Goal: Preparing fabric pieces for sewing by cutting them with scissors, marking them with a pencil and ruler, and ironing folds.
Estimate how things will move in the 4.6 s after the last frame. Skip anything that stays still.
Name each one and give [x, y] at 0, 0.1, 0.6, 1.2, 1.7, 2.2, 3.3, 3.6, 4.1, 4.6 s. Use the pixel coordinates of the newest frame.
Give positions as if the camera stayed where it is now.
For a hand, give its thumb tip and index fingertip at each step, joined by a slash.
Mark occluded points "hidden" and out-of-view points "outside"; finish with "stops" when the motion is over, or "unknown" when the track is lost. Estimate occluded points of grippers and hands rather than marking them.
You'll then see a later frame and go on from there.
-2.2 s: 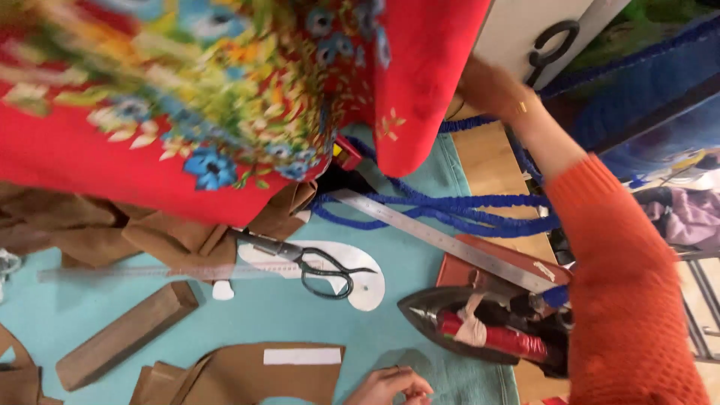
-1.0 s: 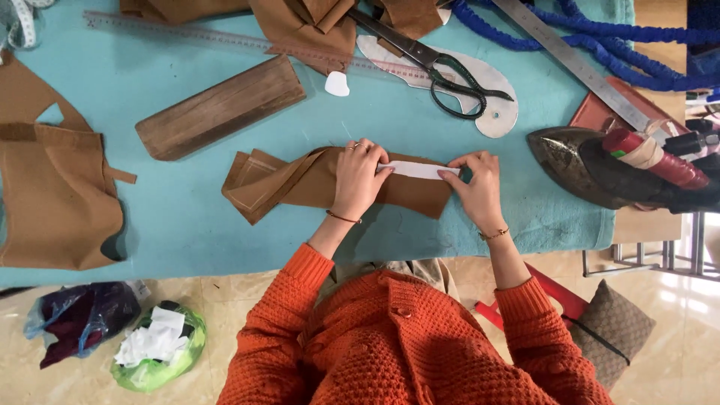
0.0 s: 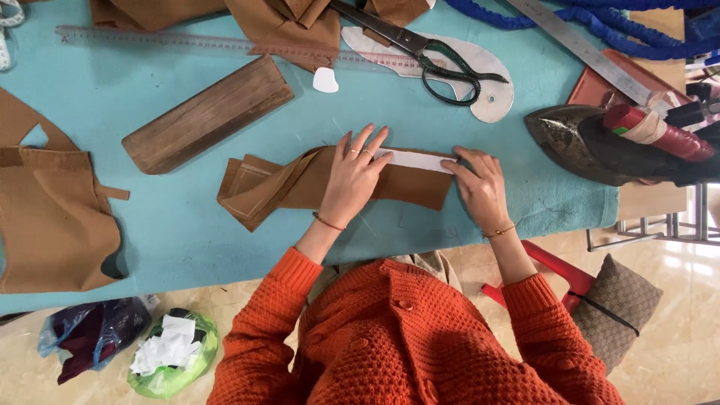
left hand: [380, 160]/[387, 156] [376, 168]/[385, 158] [416, 202]/[398, 159] [415, 200]/[399, 159] [434, 200]/[425, 156] [434, 199]/[423, 157] [422, 197]/[397, 158] [423, 197]/[398, 159] [423, 196]/[401, 157] [419, 201]/[392, 163]
right hand: [456, 167]/[443, 165] [460, 166]/[444, 162] [434, 194]/[433, 172] [431, 195]/[435, 170] [436, 197]/[437, 176] [438, 194]/[440, 174] [436, 194]/[443, 172] [437, 193]/[443, 172] [437, 193]/[444, 171] [561, 145]/[603, 124]

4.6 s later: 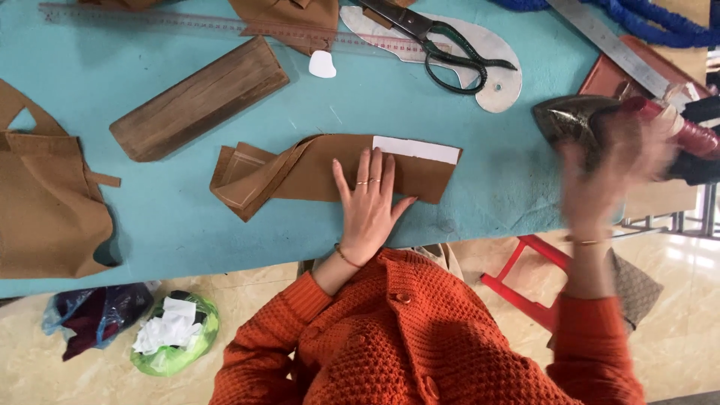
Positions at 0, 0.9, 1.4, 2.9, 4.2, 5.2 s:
steam iron with red handle: [630, 137] [479, 168] [434, 159] [446, 161] [443, 159] [492, 183]
left hand: [417, 197]/[390, 157] [295, 191]/[276, 174] stops
right hand: [569, 142]/[616, 120] [472, 172]/[491, 138] [420, 165]/[442, 137] [433, 170]/[454, 144] [422, 170]/[449, 144] [479, 190]/[502, 164]

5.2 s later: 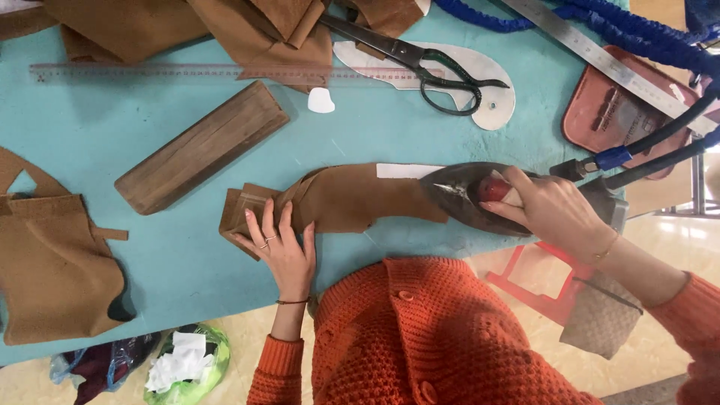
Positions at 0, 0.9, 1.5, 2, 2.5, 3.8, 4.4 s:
brown fabric piece: [341, 198] [341, 198] [341, 198] [341, 198] [341, 198] [347, 199] [348, 230]
white interfacing strip: [405, 171] [405, 171] [405, 171] [405, 171] [405, 171] [419, 175] [418, 216]
steam iron with red handle: [504, 200] [465, 184] [462, 185] [513, 191] [573, 196] [634, 147] [634, 147]
left hand: [309, 220]/[290, 205] [311, 222]/[291, 204] [311, 221]/[290, 205] [310, 222]/[292, 207] [321, 222]/[303, 205] [322, 192]/[311, 185] [317, 248]/[322, 243]
right hand: [490, 207]/[510, 179] [448, 197]/[468, 169] [443, 196]/[463, 171] [504, 198]/[513, 173] [575, 187]/[575, 173] [437, 182]/[441, 148] [445, 198]/[434, 192]

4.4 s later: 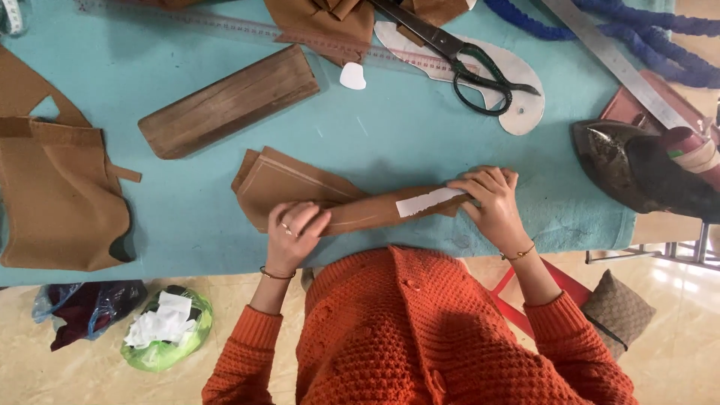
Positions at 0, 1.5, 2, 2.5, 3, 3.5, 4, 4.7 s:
brown fabric piece: [354, 211] [346, 145] stops
white interfacing strip: [431, 201] [435, 176] [432, 175] [428, 176] [421, 174] [425, 180] stops
left hand: [324, 219]/[330, 215] [387, 188]/[392, 175] [383, 183]/[388, 174] [383, 184]/[384, 185] [384, 177]/[385, 177] [381, 181]/[382, 184] [377, 187]/[383, 185] [390, 183]/[384, 183]
right hand: [458, 192]/[448, 184] [465, 179]/[467, 163] [454, 185]/[458, 166] [442, 186]/[443, 170] [445, 177]/[441, 170] [458, 171]/[447, 168] [459, 174]/[447, 171] [457, 176]/[460, 168]

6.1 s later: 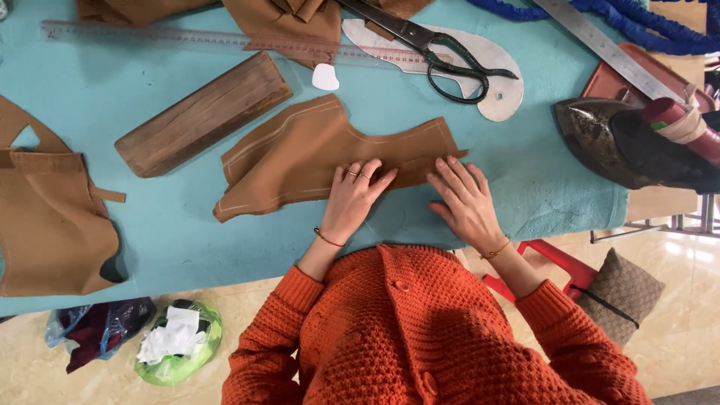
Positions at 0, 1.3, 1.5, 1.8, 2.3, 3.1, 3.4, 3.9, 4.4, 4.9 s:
brown fabric piece: [332, 152] [311, 160] [311, 160] [311, 160] [311, 160] [315, 156] [317, 157] [323, 155] [360, 227] [347, 173]
white interfacing strip: hidden [406, 182] [406, 182] [406, 182] [406, 182] [412, 180] [415, 180] [411, 183] [424, 203] [406, 136]
left hand: [379, 181]/[391, 175] [391, 217]/[382, 185] [392, 215]/[385, 182] [389, 210]/[374, 172] [354, 186]/[333, 167] [331, 172]/[325, 180] [341, 180]/[333, 179] [332, 193]/[333, 191] [328, 226]/[333, 218] [325, 156]/[325, 145]
right hand: [426, 203]/[427, 174] [422, 210]/[425, 167] [411, 217]/[411, 174] [417, 211]/[420, 168] [439, 189]/[440, 159] [447, 157]/[453, 148] [441, 174]/[443, 155] [450, 180]/[436, 174] [470, 197]/[453, 184] [436, 139]/[435, 120]

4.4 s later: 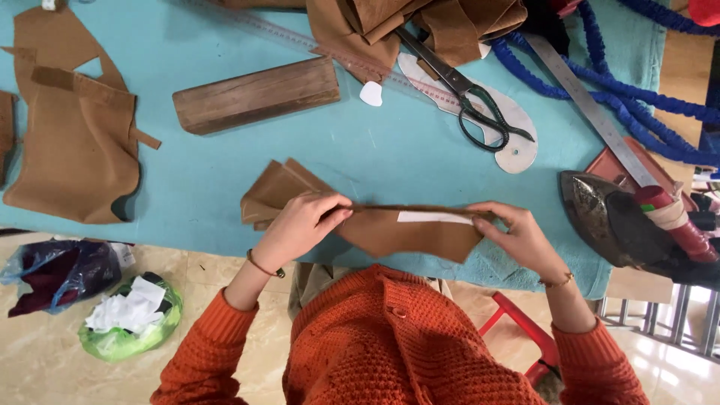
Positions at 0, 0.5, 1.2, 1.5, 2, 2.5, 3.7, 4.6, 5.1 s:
brown fabric piece: [371, 225] [368, 179] [376, 186] [367, 200] [393, 98] [376, 114] [376, 114] [378, 172] [384, 195]
brown fabric piece: hidden hidden [387, 162] [387, 162] [387, 162] [383, 169] [364, 192] [300, 169] [300, 169]
white interfacing strip: [435, 217] [430, 159] [420, 187] [420, 204] hidden hidden hidden hidden hidden
large black tailor scissors: [464, 90] [464, 90] [464, 90] [464, 90] [464, 90] [464, 90] [464, 90] [464, 93] [460, 110]
left hand: [346, 212]/[351, 208] [355, 158]/[358, 147] [353, 175]/[352, 175] [344, 190]/[348, 179] [368, 103]/[359, 107] [364, 195]/[364, 176] [345, 191]/[346, 180] [394, 224]/[399, 211] [412, 244]/[418, 248]
right hand: [476, 223]/[464, 209] [456, 169]/[458, 153] [456, 211]/[457, 208] [458, 213]/[454, 203] [487, 132]/[482, 126] [463, 158]/[458, 152] [446, 182]/[453, 165] [482, 134]/[490, 107] [482, 153]/[489, 116]

